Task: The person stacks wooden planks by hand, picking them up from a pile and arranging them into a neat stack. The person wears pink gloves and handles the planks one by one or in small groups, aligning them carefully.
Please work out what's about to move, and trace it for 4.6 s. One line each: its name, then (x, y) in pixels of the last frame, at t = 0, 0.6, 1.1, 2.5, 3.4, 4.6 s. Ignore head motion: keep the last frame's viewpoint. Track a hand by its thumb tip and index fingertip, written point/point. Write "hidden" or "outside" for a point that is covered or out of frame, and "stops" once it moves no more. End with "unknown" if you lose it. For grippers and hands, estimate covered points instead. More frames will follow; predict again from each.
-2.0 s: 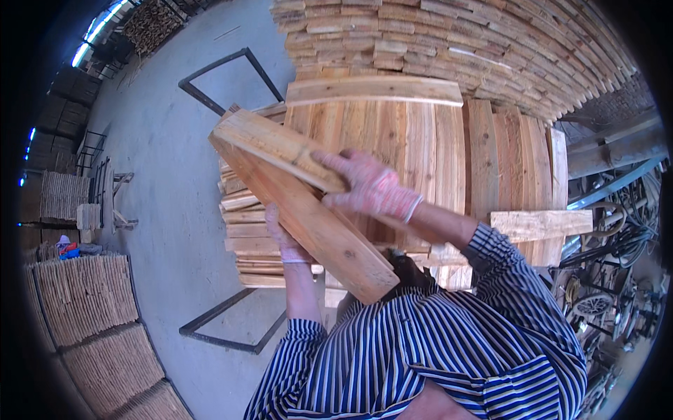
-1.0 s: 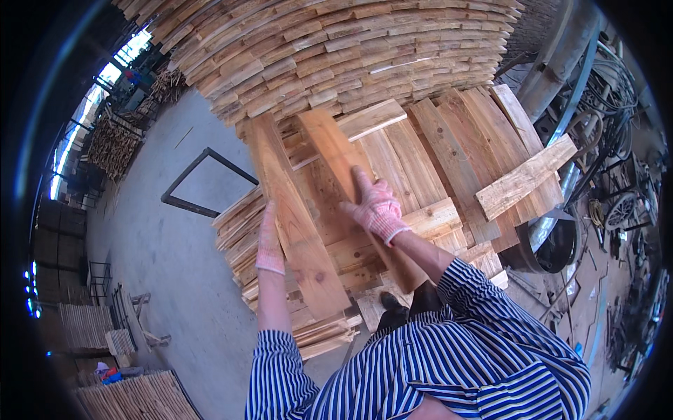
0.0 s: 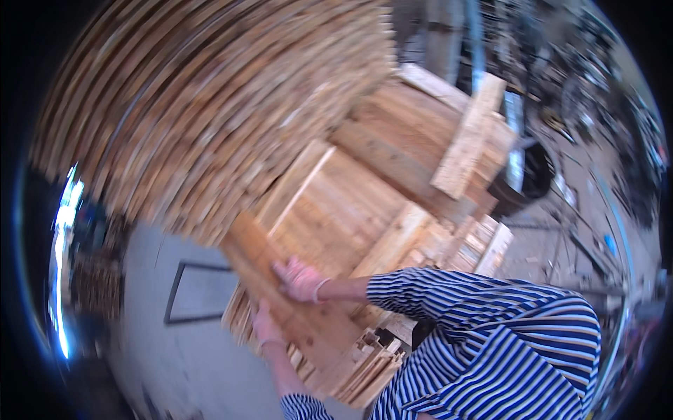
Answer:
reddish wooden plank: (282, 320) (267, 300) stops
orange-brown wooden plank: (294, 294) (282, 286) stops
pale wooden plank: (469, 134) (468, 139) (490, 124) hidden hidden hidden
grey-brown wooden plank: (400, 170) (400, 170) (418, 171) hidden hidden hidden
bunch of tan wooden planks: hidden hidden hidden (347, 231) (354, 222) (348, 245)
left hand: (264, 298)/(263, 295) (325, 206)/(292, 201) (419, 148)/(373, 161) (305, 242)/(318, 225) (341, 237)/(340, 233) (328, 246)/(330, 243)
right hand: (282, 289)/(279, 265) (454, 135)/(484, 124) (491, 137)/(490, 115) (375, 214)/(367, 219) (389, 186)/(390, 183) (410, 163)/(401, 143)

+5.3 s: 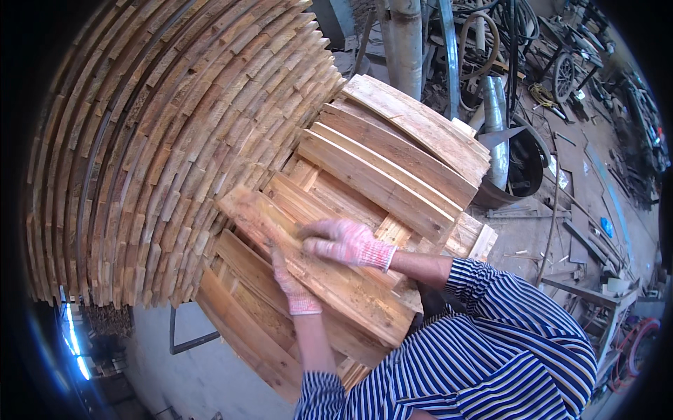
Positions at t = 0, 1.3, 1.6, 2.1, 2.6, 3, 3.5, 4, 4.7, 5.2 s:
bunch of tan wooden planks: (316, 271) (331, 245) (326, 242) (327, 248) (320, 254) (323, 257) (325, 251) (322, 261) stops
brown wooden plank: hidden (403, 150) (380, 154) (341, 248) (329, 254) (329, 257) (331, 250) (328, 260) (327, 263) (328, 257)
whitish wooden plank: (419, 126) (419, 126) (419, 126) (419, 126) (419, 126) (417, 124) (407, 136) (364, 211) (364, 211) (359, 204)
yellowish wooden plank: hidden hidden hidden hidden hidden hidden (439, 103) (439, 103) (406, 124) (399, 135)
left hand: (272, 252)/(284, 236) (292, 241)/(317, 211) (294, 241)/(315, 218) (283, 256)/(302, 231) (278, 261)/(298, 238) (277, 260)/(295, 241) (279, 257)/(297, 238) (281, 264)/(285, 248) (279, 260)/(292, 245) (277, 261)/(288, 242)
right hand: (313, 242)/(311, 220) (377, 165)/(374, 132) (367, 165)/(369, 133) (381, 169)/(381, 149) (372, 184)/(364, 160) (404, 139)/(400, 111) (399, 144)/(399, 115) (383, 142)/(391, 125) (390, 136)/(392, 119) (350, 221)/(346, 186)

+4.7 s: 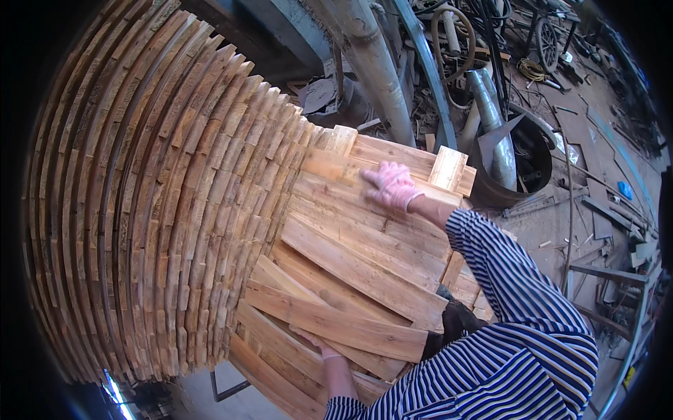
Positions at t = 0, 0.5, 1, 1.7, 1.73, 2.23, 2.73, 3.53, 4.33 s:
bunch of tan wooden planks: (331, 320) (333, 318) (335, 313) (337, 319) (338, 318) (355, 289) (355, 278) (348, 284) (352, 296)
brown wooden plank: (336, 323) (338, 316) (337, 315) (338, 321) (341, 319) (350, 275) (420, 192) hidden hidden
left hand: (290, 329)/(302, 309) (290, 328)/(299, 305) (291, 326)/(305, 303) (293, 336)/(305, 312) (294, 335)/(307, 311) (317, 279)/(326, 268) (320, 285)/(329, 269) (318, 297)/(330, 281) (333, 313)/(336, 285)
right hand: (371, 189)/(370, 167) (347, 286)/(337, 252) (391, 161)/(378, 140) (354, 288)/(343, 258) (356, 290)/(344, 259) (363, 305)/(344, 259) (430, 212)/(416, 185) (329, 210)/(313, 186) (364, 227)/(344, 208)

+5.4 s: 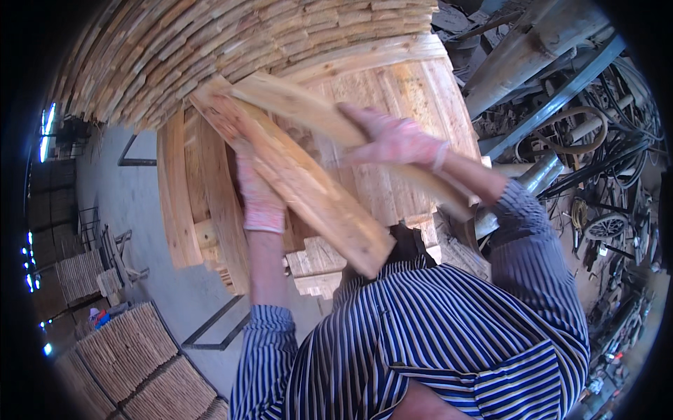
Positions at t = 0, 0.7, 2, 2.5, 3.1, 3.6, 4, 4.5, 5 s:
bunch of tan wooden planks: (294, 178) (254, 212) (265, 189) hidden hidden hidden hidden hidden hidden
light wooden plank: (352, 136) (373, 190) (404, 189) (404, 189) (404, 189) hidden hidden hidden hidden
tan knotted wooden plank: hidden hidden (304, 163) (310, 142) (310, 142) (310, 142) (310, 142) hidden hidden
tan plank with dark mark: hidden hidden hidden (308, 179) (358, 158) (326, 155) (255, 183) (231, 170) (231, 170)
left hand: (235, 141)/(262, 119) (200, 174)/(241, 156) (252, 176)/(265, 164) (266, 157)/(293, 143) (330, 178)/(312, 146) (305, 183)/(285, 162) (227, 271)/(216, 268) (259, 295)/(264, 294) (283, 325)/(287, 325)
right hand: (349, 162)/(346, 105) (346, 220)/(337, 174) (295, 191)/(315, 142) (291, 172)/(305, 129) (345, 141)/(363, 115) (322, 135)/(320, 109) (240, 161)/(241, 141) (179, 227)/(163, 206) (244, 307)/(241, 292)

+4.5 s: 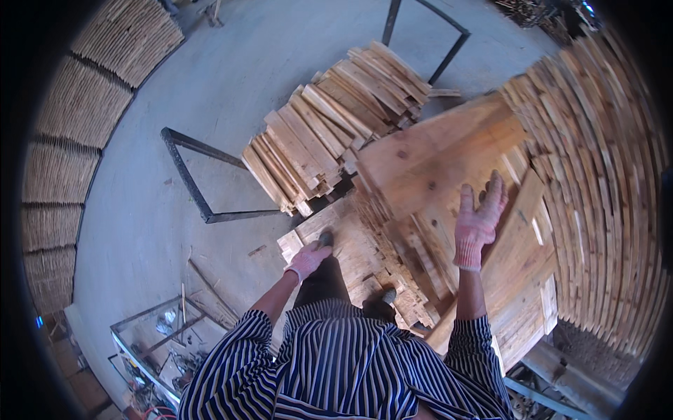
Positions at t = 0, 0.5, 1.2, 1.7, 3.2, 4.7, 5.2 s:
bunch of reddish wooden planks: hidden (290, 144) (290, 144) (291, 143) (278, 173) (508, 311) (506, 327)
bunch of light wooden planks: hidden (308, 138) (308, 138) (312, 138) (298, 153) (540, 350) hidden
left hand: (331, 249)/(319, 242) (269, 255)/(271, 261) (297, 176)/(295, 181) (305, 168)/(298, 166) (280, 199)/(286, 205) (522, 282)/(512, 282) (523, 302)/(514, 300)
right hand: (464, 189)/(494, 172) (300, 227)/(313, 212) (332, 169)/(339, 176) (343, 164)/(343, 174) (300, 177)/(301, 185) (515, 329)/(525, 333) (525, 331)/(528, 327)

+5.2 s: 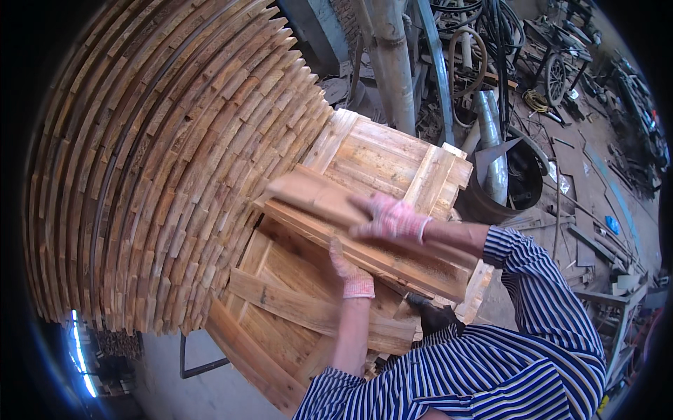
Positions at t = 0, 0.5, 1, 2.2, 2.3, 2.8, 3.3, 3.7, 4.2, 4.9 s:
tan plank with dark mark: (316, 313) (316, 313) (316, 313) (316, 312) (311, 307) (307, 217) (309, 205) (309, 196) (264, 360) hidden
bunch of reddish wooden planks: (363, 252) (357, 235) (358, 215) (315, 269) (315, 269) (315, 269) (315, 269) hidden hidden hidden
left hand: (329, 241)/(342, 227) (321, 231)/(335, 216) (340, 211)/(349, 207) (300, 287)/(260, 306) (284, 279)/(255, 301) (252, 300)/(225, 313) (259, 290)/(235, 284) outside outside (410, 407)/(414, 396)
right hand: (350, 235)/(355, 198) (339, 241)/(339, 208) (374, 162)/(373, 144) (315, 252)/(315, 231) (291, 284)/(300, 271) (337, 204)/(304, 201) (329, 181)/(309, 185) (338, 166)/(309, 164) outside/(349, 414) (366, 381)/(352, 373)

